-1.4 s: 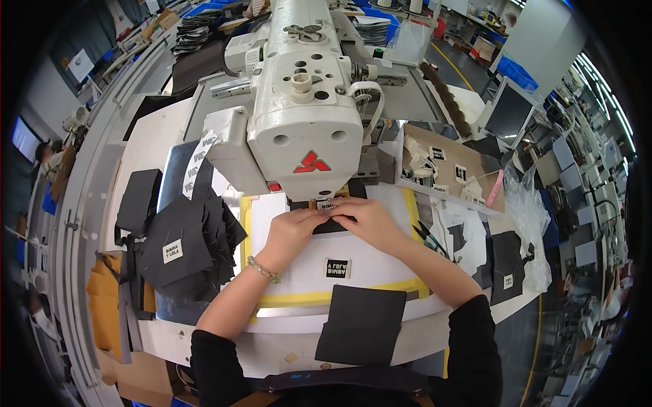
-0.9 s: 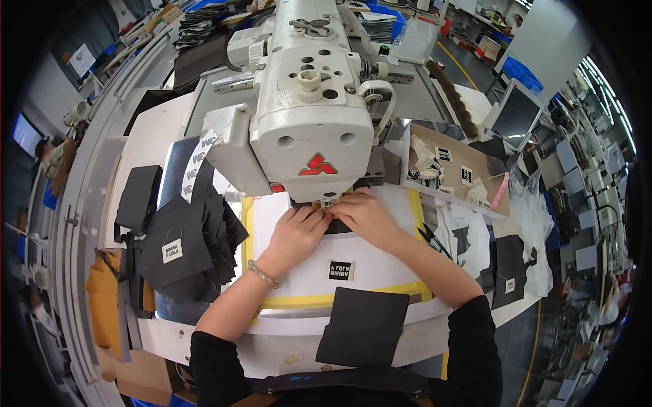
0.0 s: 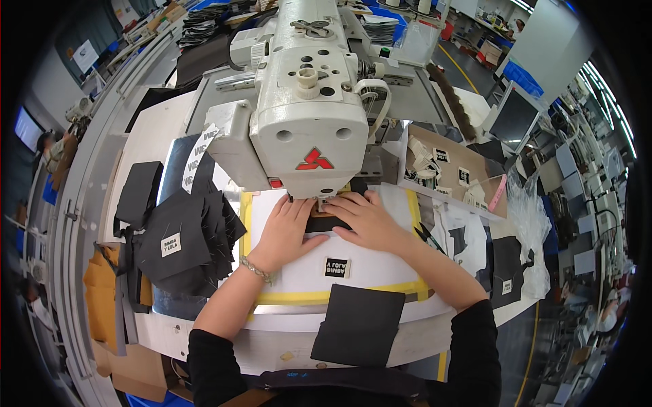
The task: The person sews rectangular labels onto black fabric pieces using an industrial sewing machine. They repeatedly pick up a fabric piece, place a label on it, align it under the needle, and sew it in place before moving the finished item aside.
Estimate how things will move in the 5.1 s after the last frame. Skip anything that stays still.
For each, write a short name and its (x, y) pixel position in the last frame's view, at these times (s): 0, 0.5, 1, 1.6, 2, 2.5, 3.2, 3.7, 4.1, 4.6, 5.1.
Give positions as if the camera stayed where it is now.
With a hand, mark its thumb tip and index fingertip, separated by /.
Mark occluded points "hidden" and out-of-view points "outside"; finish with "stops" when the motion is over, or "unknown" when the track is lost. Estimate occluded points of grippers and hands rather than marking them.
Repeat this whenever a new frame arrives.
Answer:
white rectangular brand label: (324, 206) (325, 204) (328, 204) (328, 204) (329, 202) (322, 194) (327, 191) (310, 202) (311, 203) (317, 205) (317, 205)
black fabric piece: (326, 218) (324, 217) (326, 217) (326, 218) (326, 217) (321, 207) (324, 206) (308, 217) (310, 218) (316, 218) (317, 219)
left hand: (325, 239)/(314, 200) (325, 236)/(305, 195) (328, 236)/(307, 195) (327, 237)/(306, 194) (326, 236)/(305, 195) (322, 223)/(303, 188) (322, 225)/(303, 190) (293, 228)/(282, 197) (296, 223)/(302, 211) (302, 223)/(315, 212) (303, 220)/(308, 211)
right hand: (337, 231)/(328, 209) (338, 231)/(326, 209) (345, 225)/(333, 208) (346, 224)/(332, 209) (346, 223)/(332, 210) (343, 209)/(330, 198) (351, 215)/(338, 201) (332, 232)/(321, 218) (334, 232)/(328, 222) (337, 225)/(334, 218) (340, 223)/(334, 219)

